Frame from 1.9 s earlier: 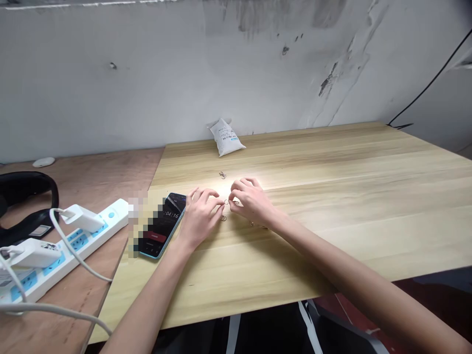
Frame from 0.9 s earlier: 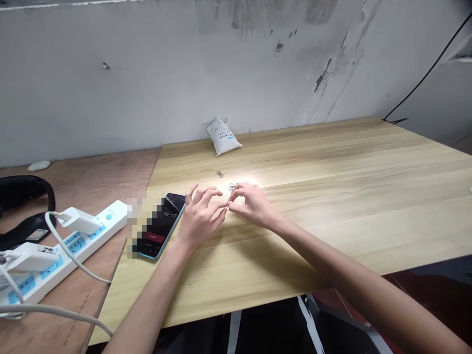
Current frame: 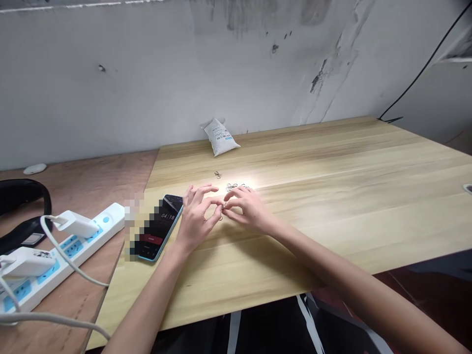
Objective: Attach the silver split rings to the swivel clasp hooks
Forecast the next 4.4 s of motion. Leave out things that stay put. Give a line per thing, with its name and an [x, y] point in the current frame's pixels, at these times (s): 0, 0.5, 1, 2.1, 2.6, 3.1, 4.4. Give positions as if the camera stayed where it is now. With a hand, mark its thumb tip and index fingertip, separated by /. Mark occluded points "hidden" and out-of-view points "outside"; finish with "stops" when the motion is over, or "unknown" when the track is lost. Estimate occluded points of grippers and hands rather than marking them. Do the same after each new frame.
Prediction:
silver swivel clasp hook: [224, 206] [226, 206] [227, 207] hidden hidden [241, 221] [241, 221]
silver swivel clasp hook: [218, 175] [218, 175] [218, 175] [218, 175] [220, 174] [226, 181] [235, 198]
left hand: [220, 205]/[222, 206] [220, 205]/[223, 207] [219, 207]/[221, 210] [215, 208]/[216, 210] [218, 186]/[221, 181] [224, 181]/[225, 183] [230, 201]/[234, 199]
right hand: [224, 211]/[226, 210] [228, 206]/[228, 208] [236, 208]/[226, 213] [239, 219]/[238, 223] [243, 220]/[241, 221] [248, 209]/[246, 212] [235, 199]/[236, 216]

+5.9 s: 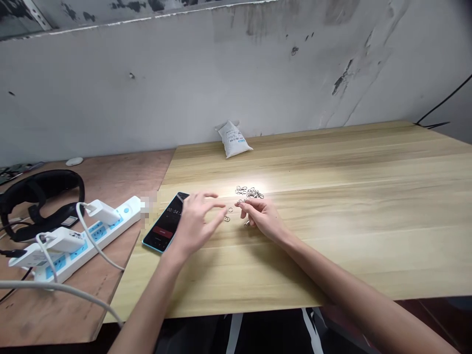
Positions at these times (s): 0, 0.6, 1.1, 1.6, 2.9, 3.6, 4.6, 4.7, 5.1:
silver swivel clasp hook: [238, 204] [242, 204] [238, 201] [246, 209] hidden hidden [253, 214] stops
left hand: [220, 209]/[222, 208] [236, 205]/[241, 204] [230, 203]/[233, 204] [225, 201]/[229, 201] [233, 205]/[238, 204] [229, 203]/[232, 203] [226, 221]/[233, 213] [227, 220]/[231, 215] [224, 225]/[228, 224]
right hand: [239, 203]/[242, 217] [241, 207]/[244, 218] [246, 205]/[238, 204] [246, 211]/[242, 211] [234, 214]/[231, 201] [239, 205]/[241, 208] [263, 228]/[256, 214] [257, 239]/[248, 219] [269, 254]/[256, 223]

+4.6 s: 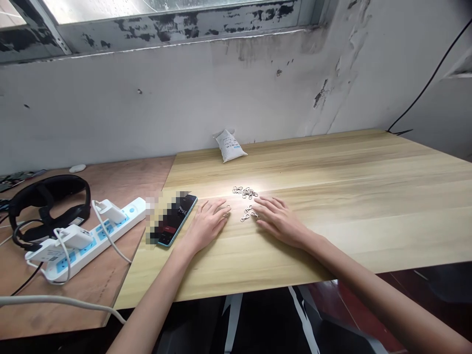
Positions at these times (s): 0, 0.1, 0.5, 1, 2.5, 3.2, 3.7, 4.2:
silver swivel clasp hook: hidden hidden hidden hidden [238, 187] [238, 196] [238, 192] [239, 199]
left hand: [225, 217]/[231, 210] [225, 216]/[230, 211] [223, 220]/[226, 219] [227, 207]/[231, 201] [235, 191]/[236, 193] [232, 195]/[234, 196] [235, 196]/[237, 197] [227, 191]/[229, 193]
right hand: [257, 221]/[251, 210] [252, 230]/[245, 214] [263, 243]/[251, 217] [251, 242]/[241, 215] [244, 191]/[238, 185] [239, 191]/[240, 195] [240, 190]/[238, 193] [240, 197]/[237, 201]

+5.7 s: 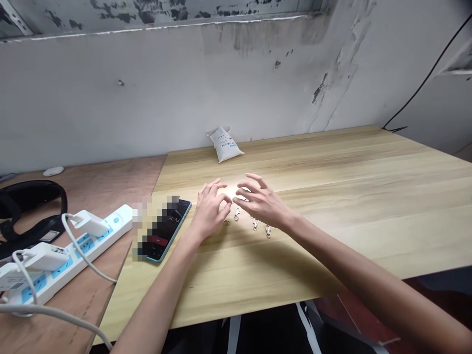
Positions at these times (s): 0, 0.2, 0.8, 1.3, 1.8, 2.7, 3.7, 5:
left hand: [229, 203]/[230, 205] [226, 206]/[228, 208] [238, 217]/[234, 219] [237, 215]/[235, 211] [237, 213]/[236, 214] [239, 207]/[242, 209] [236, 206]/[239, 209] [234, 201]/[236, 203]
right hand: [240, 201]/[232, 209] [238, 215]/[231, 223] [267, 215]/[263, 215] [254, 208]/[251, 210] [246, 208]/[243, 209] [243, 211]/[241, 214] [241, 209]/[244, 211] [247, 200]/[247, 202]

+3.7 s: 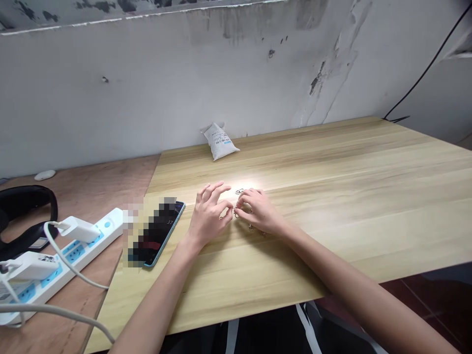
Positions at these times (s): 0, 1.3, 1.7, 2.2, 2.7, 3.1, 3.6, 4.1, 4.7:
silver split ring: hidden [230, 201] [221, 207] hidden hidden hidden hidden hidden hidden
left hand: [230, 207]/[233, 210] [228, 202]/[230, 204] [218, 207]/[219, 211] [217, 216]/[216, 218] [229, 208]/[229, 208] [228, 203]/[230, 203] [228, 203]/[230, 207] [228, 203]/[226, 206] [228, 202]/[231, 203]
right hand: [236, 210]/[239, 211] [241, 200]/[241, 202] [238, 220]/[232, 223] [244, 199]/[239, 199] [237, 206]/[238, 207] [236, 204]/[236, 203] [232, 201]/[231, 202] stops

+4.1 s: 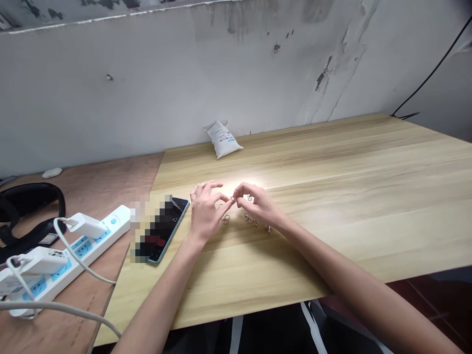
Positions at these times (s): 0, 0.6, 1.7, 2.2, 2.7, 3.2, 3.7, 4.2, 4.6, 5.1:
silver swivel clasp hook: [235, 199] [236, 198] [230, 202] [233, 202] [231, 202] [227, 209] hidden hidden hidden hidden
silver split ring: hidden hidden hidden [230, 203] [229, 203] [223, 202] [220, 207] hidden hidden hidden
silver swivel clasp hook: hidden hidden hidden hidden hidden hidden hidden [252, 191] [249, 192] [239, 199]
left hand: [233, 200]/[230, 204] [233, 199]/[235, 200] [226, 201]/[225, 205] [229, 204]/[227, 209] [229, 203]/[228, 209] [222, 199]/[222, 204] [215, 211]/[214, 215] [222, 212]/[221, 214] [242, 215]/[245, 216] [236, 202]/[238, 204]
right hand: [240, 199]/[236, 201] [239, 202]/[236, 200] [238, 194]/[239, 181] [236, 200]/[238, 202] [234, 202]/[236, 202] [232, 209]/[232, 210] [263, 209]/[262, 212] [253, 191]/[254, 194] [251, 193]/[253, 195] [241, 201]/[242, 204]

